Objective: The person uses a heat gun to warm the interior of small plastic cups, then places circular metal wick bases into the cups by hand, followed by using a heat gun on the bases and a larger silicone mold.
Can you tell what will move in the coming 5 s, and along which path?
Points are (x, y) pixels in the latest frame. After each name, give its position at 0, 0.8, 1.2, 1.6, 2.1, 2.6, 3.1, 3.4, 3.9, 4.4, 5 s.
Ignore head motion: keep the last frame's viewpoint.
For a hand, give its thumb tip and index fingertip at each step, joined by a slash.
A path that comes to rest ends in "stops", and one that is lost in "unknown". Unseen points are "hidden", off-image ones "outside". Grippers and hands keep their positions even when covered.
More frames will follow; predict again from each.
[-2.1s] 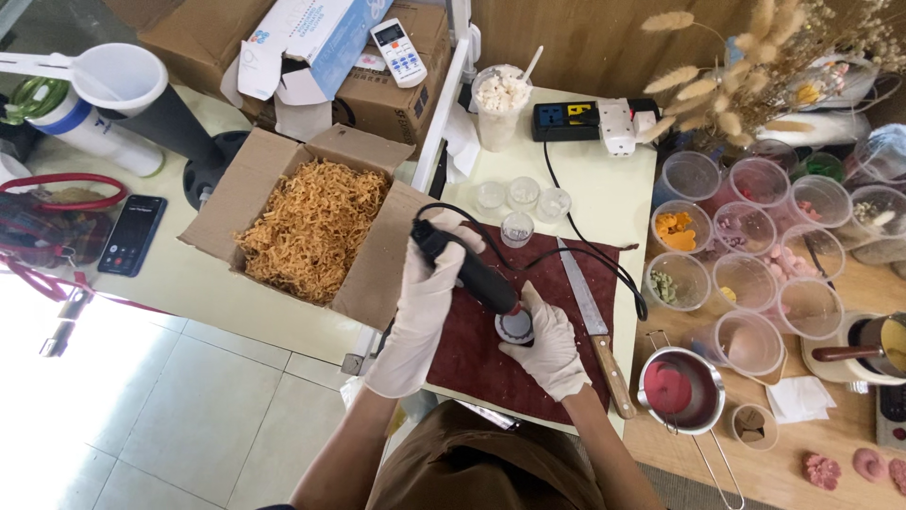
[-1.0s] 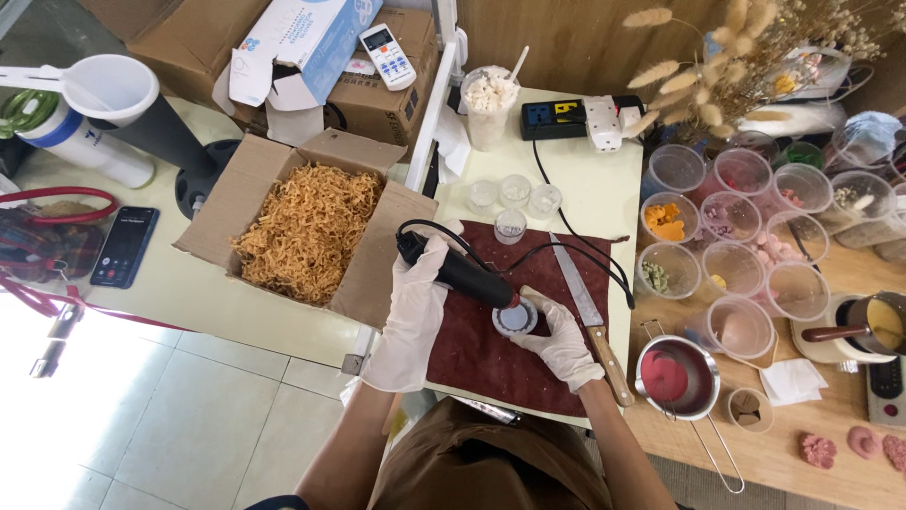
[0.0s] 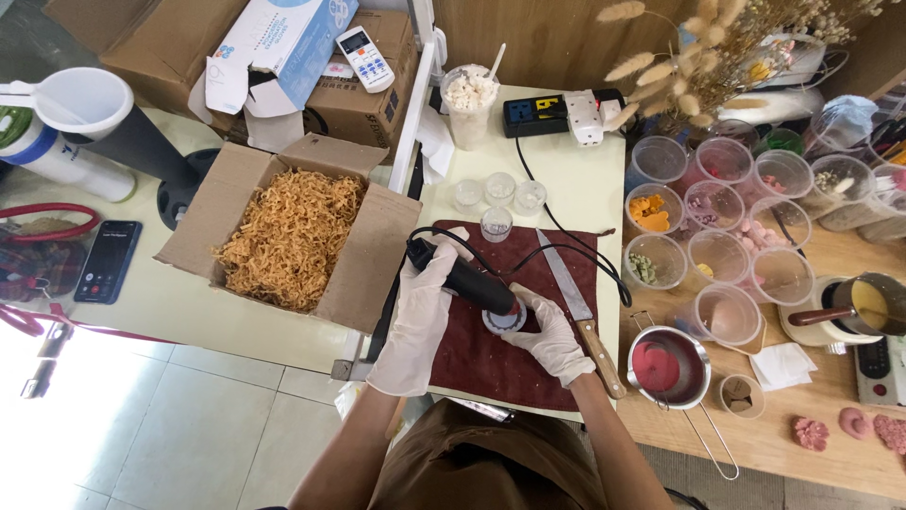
black corded heat gun: (463, 279) (444, 268) (465, 263) (474, 274) (458, 263) (532, 259) (547, 279) (530, 276) stops
left hand: (446, 248)/(450, 244) (439, 239)/(442, 242) (456, 229)/(458, 231) (464, 237)/(470, 237) (460, 228)/(462, 229) (554, 253)/(544, 223) (476, 294)/(477, 301) stops
right hand: (503, 339)/(512, 290) (516, 340)/(514, 290) (516, 340)/(514, 291) (522, 338)/(514, 289) (526, 338)/(513, 288) (509, 292)/(526, 259) (514, 299)/(527, 262) (499, 299)/(514, 262) stops

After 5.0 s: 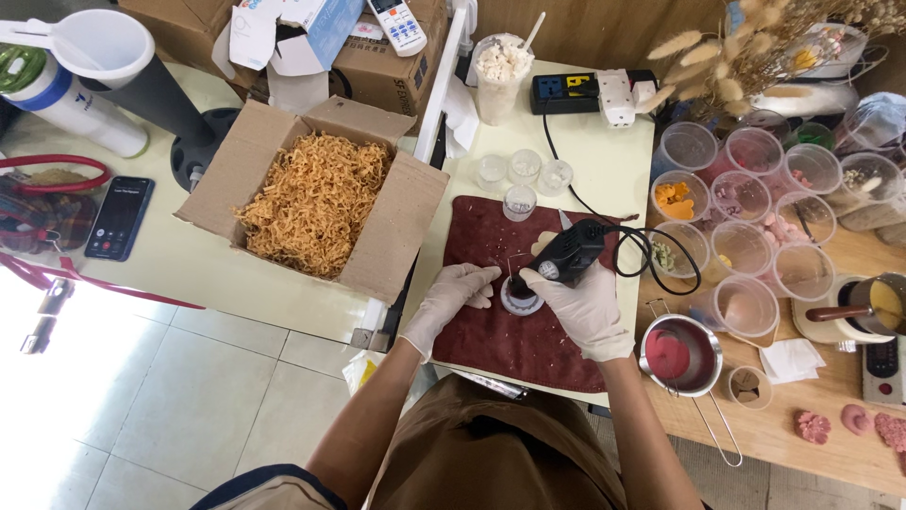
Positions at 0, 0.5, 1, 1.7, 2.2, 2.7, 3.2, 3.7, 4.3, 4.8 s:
black corded heat gun: (562, 258) (558, 264) (567, 253) (547, 266) (573, 257) (562, 261) (566, 264) (570, 262) (591, 263) (588, 266)
left hand: (493, 271)/(492, 281) (493, 270)/(491, 282) (493, 270)/(492, 281) (490, 270)/(486, 281) (493, 269)/(493, 282) (496, 270)/(494, 283) (497, 272)/(495, 283) (490, 292)/(498, 284) (172, 227)/(132, 194) (188, 239)/(147, 218)
right hand: (527, 277)/(544, 242) (527, 292)/(542, 257) (530, 273)/(550, 242) (518, 295)/(532, 263) (536, 273)/(554, 246) (528, 281)/(546, 249) (533, 287)/(552, 258) (537, 286)/(554, 255) (555, 285)/(572, 249) (547, 288)/(564, 254)

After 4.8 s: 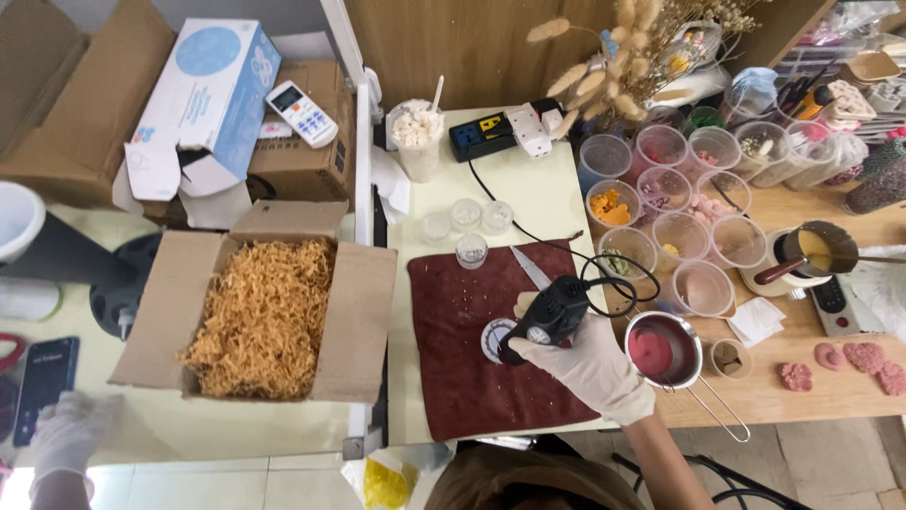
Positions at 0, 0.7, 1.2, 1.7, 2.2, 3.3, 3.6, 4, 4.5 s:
black corded heat gun: (548, 316) (530, 318) (523, 314) (522, 311) (520, 316) (524, 319) (531, 312) (514, 313) (522, 313)
smartphone with blue cat case: (45, 385) (39, 384) (77, 386) (79, 393) stops
left hand: (132, 395)/(78, 387) (132, 382)/(97, 376) (130, 383)/(105, 377) (131, 390)/(115, 383) (420, 388)/(421, 370) (514, 377)/(481, 318) stops
right hand: (517, 349)/(523, 308) (501, 354)/(508, 314) (492, 349)/(499, 310) (494, 343)/(501, 303) (493, 344)/(503, 308) (502, 352)/(512, 313) (506, 342)/(516, 310) (489, 339)/(500, 303) (498, 342)/(516, 314)

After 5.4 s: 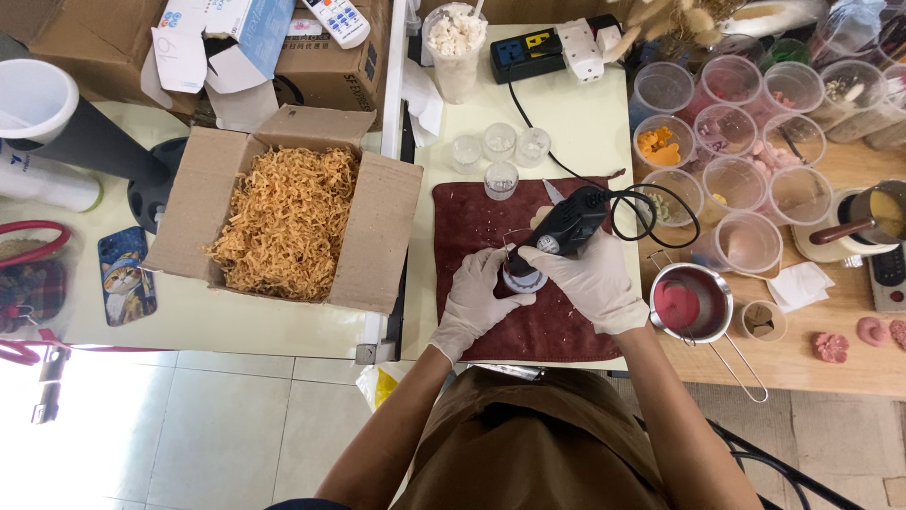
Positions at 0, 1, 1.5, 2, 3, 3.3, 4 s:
black corded heat gun: (562, 231) (570, 231) (545, 219) (482, 200) (412, 268) stops
left hand: (534, 303)/(508, 247) (535, 303)/(509, 245) (565, 234)/(546, 181) (510, 194)/(488, 186) (478, 217)/(474, 196) (498, 217)/(480, 227) (472, 199)/(524, 191)
right hand: (528, 254)/(540, 221) (536, 257)/(552, 234) (527, 257)/(537, 216) (520, 299)/(527, 253) (526, 291)/(547, 240) (524, 290)/(548, 242) (610, 292)/(636, 255)

